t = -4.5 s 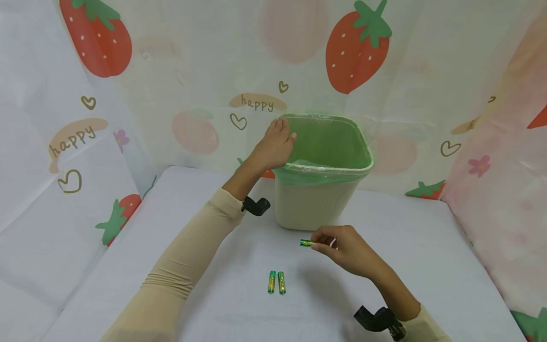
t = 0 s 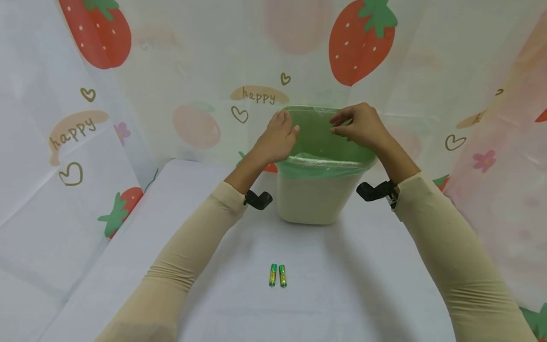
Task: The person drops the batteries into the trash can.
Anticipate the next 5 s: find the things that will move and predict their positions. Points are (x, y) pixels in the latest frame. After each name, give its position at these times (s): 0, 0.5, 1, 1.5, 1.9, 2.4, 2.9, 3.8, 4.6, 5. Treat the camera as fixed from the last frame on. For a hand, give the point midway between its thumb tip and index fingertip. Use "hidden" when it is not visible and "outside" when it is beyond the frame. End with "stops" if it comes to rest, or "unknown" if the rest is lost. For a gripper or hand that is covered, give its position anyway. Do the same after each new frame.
right hand: (323, 130) (328, 135) (328, 143) (330, 153) (329, 162) (318, 189) (309, 209) (290, 246) (285, 258) (284, 261)

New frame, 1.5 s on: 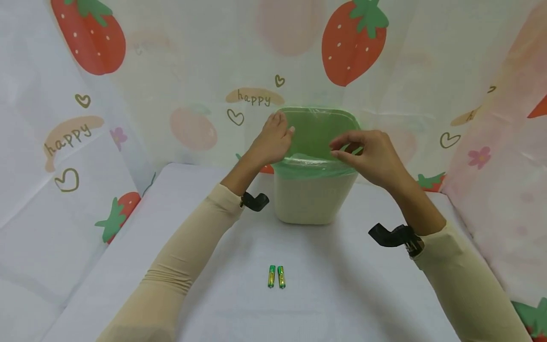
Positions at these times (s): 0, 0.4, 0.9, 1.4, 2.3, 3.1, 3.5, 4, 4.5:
right hand: (324, 154) (324, 162) (314, 189) (304, 209) (287, 246) (283, 259) (282, 262) (278, 262) (278, 267)

